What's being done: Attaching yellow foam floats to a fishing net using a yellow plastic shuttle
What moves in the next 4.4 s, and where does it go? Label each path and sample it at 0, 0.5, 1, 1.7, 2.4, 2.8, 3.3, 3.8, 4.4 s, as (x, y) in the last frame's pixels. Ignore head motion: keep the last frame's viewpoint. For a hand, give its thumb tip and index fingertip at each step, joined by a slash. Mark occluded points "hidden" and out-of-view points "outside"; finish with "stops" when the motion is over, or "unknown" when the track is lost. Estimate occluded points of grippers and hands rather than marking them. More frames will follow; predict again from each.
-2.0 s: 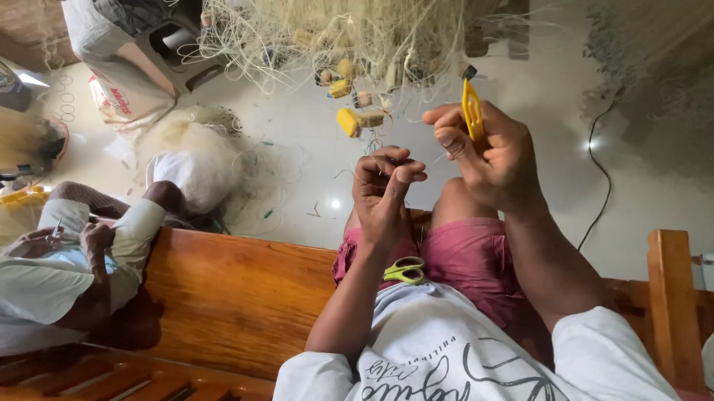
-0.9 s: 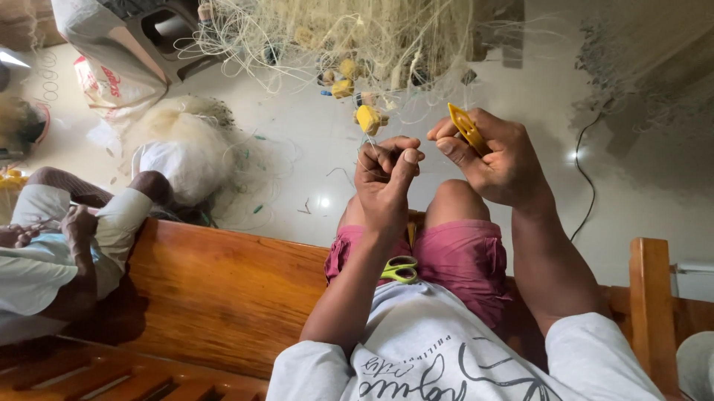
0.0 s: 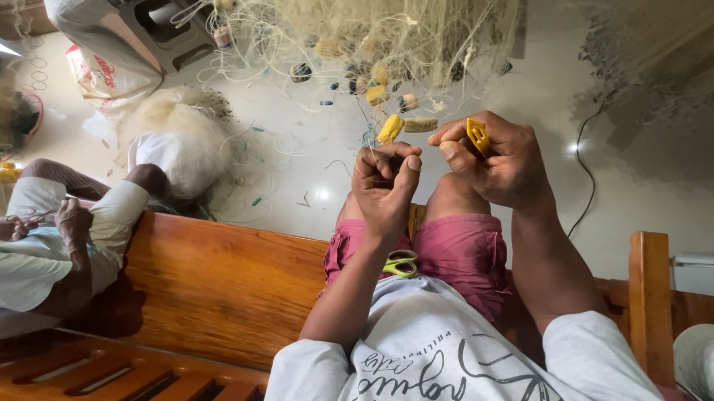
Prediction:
yellow plastic netting shuttle: (479, 136) (478, 137) (457, 134) (431, 139) (438, 186) (454, 145) (622, 258) (458, 187) (478, 186)
fishing net line with yellow foam floats: (390, 129) (393, 128) (385, 125) (391, 122) (379, 113) (374, 112) (374, 104) (381, 109) (389, 116)
left hand: (416, 157)/(389, 174) (417, 153)/(390, 176) (409, 150)/(378, 172) (420, 153)/(392, 169) (409, 142)/(378, 158) (415, 142)/(384, 157) (416, 139)/(384, 156) (418, 143)/(388, 157) (417, 148)/(392, 167)
right hand: (443, 142)/(445, 146) (441, 142)/(442, 141) (470, 131)/(471, 112) (434, 147)/(425, 115) (444, 200)/(445, 186) (462, 156)/(460, 141) (596, 256)/(576, 238) (437, 184)/(434, 202) (464, 189)/(457, 206)

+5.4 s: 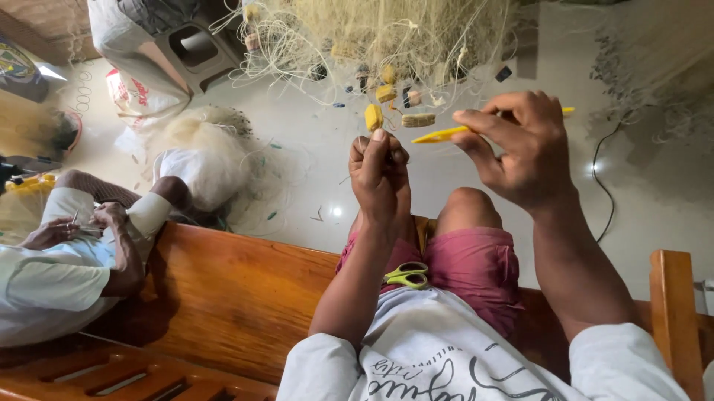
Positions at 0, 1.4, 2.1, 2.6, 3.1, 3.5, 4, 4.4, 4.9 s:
yellow plastic netting shuttle: (463, 131) (489, 203) (476, 270) (466, 219) (460, 139) (604, 199) (493, 209) (473, 263) (516, 158)
fishing net line with yellow foam floats: (374, 117) (357, 122) (369, 121) (388, 128) (395, 125) (389, 116) (374, 114) (367, 118) (363, 116)
left hand: (381, 133)/(370, 161) (400, 155)/(388, 175) (421, 144)/(389, 169) (406, 149)/(402, 171) (404, 146)/(395, 167) (408, 144)/(403, 155) (406, 146)/(391, 162) (415, 142)/(386, 163) (382, 165)/(387, 164)
right hand: (454, 137)/(458, 112) (468, 209)/(466, 200) (438, 258)/(429, 253) (474, 244)/(480, 214) (445, 154)/(450, 119) (589, 192)/(572, 189) (479, 223)/(481, 210) (440, 253)/(433, 246) (523, 188)/(503, 130)

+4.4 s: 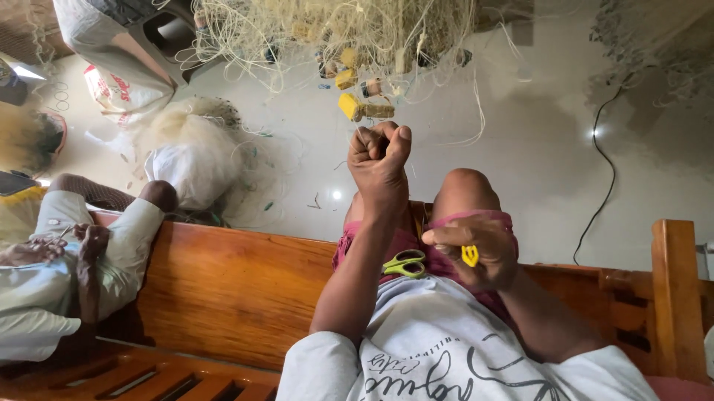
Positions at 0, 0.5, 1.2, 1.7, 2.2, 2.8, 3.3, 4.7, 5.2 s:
yellow plastic netting shuttle: (470, 255) (510, 145) (442, 136) (499, 248) (650, 223) (473, 123) (423, 117) (448, 13) (486, 92)
left hand: (403, 130)/(374, 154) (369, 158)/(374, 156) (375, 155)/(380, 153) (395, 156)/(393, 153) (380, 153)/(377, 150) (369, 131)/(365, 154) (363, 133)/(372, 144) (372, 147)/(373, 149) (367, 143)/(367, 146)
right hand: (435, 246)/(428, 240) (519, 179)/(496, 114) (435, 141)/(442, 125) (446, 217)/(447, 222) (677, 239)/(660, 256) (461, 138)/(438, 131) (426, 127)/(408, 91) (410, 12)/(395, 22) outside/(445, 30)

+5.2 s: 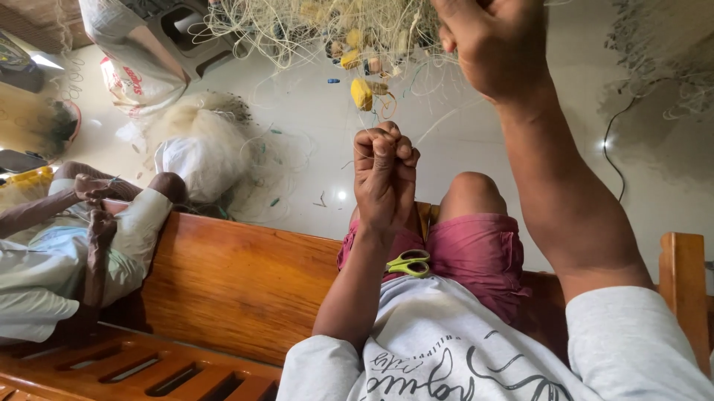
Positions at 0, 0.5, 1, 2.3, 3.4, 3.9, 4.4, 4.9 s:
yellow plastic netting shuttle: (506, 95) (539, 171) (439, 146) (546, 200) (549, 167) (441, 130) (467, 70) (660, 224)
fishing net line with yellow foam floats: (361, 94) (370, 101) (380, 113) (377, 93) (370, 105) (365, 110) (389, 111) (373, 104)
left hand: (382, 142)/(382, 146) (381, 153)/(376, 152) (374, 165)/(376, 166) (401, 148)/(402, 146) (405, 150)/(384, 154) (411, 158)/(400, 159) (441, 157)/(423, 161) (410, 158)/(385, 153)
right hand: outside/(468, 33) (493, 185)/(486, 193) (454, 145)/(453, 132) (518, 213)/(519, 201) (502, 165)/(491, 179) (453, 136)/(450, 131) (462, 95)/(465, 69) (704, 226)/(679, 208)

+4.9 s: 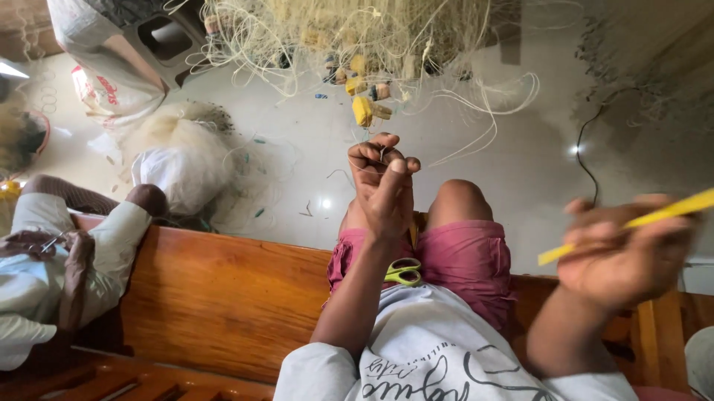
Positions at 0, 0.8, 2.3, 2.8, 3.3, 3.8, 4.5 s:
yellow plastic netting shuttle: (636, 223) (429, 138) (452, 252) (437, 256) (469, 270) (437, 273) (447, 107)
fishing net line with yellow foam floats: (363, 111) (336, 118) (349, 116) (355, 120) (353, 123) (346, 123) (353, 104)
left hand: (400, 164)/(376, 159) (423, 176)/(368, 166) (384, 169)/(370, 168) (392, 164)/(371, 170) (395, 159)/(368, 173) (430, 168)/(386, 176) (393, 127)/(380, 147)
right hand: (676, 223)/(652, 207) (441, 141)/(433, 135) (428, 238)/(418, 231) (419, 247)/(405, 236) (437, 263)/(422, 254) (431, 282)/(402, 248) (436, 115)/(446, 72)

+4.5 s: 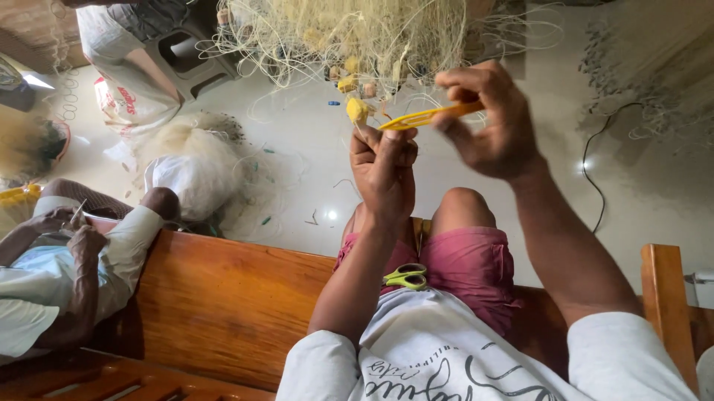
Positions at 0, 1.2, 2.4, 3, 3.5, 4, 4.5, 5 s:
yellow plastic netting shuttle: (444, 113) (469, 206) (537, 140) (440, 142) (443, 215) (609, 214) (507, 332) (490, 334)
fishing net line with yellow foam floats: (357, 110) (381, 118) (356, 111) (358, 117) (371, 113) (358, 106) (356, 108) (362, 116)
left hand: (394, 132)/(382, 151) (422, 147)/(392, 161) (389, 163)/(376, 158) (384, 166)/(371, 162) (396, 168)/(396, 167) (376, 168)/(377, 166) (383, 170)/(365, 169) (379, 176)/(364, 175)
right hand: (434, 120)/(443, 81) (442, 201)/(434, 199) (540, 145)/(520, 161) (446, 134)/(441, 136) (442, 200)/(444, 217) (683, 263)/(654, 242) (522, 335)/(495, 313) (496, 330)/(471, 316)

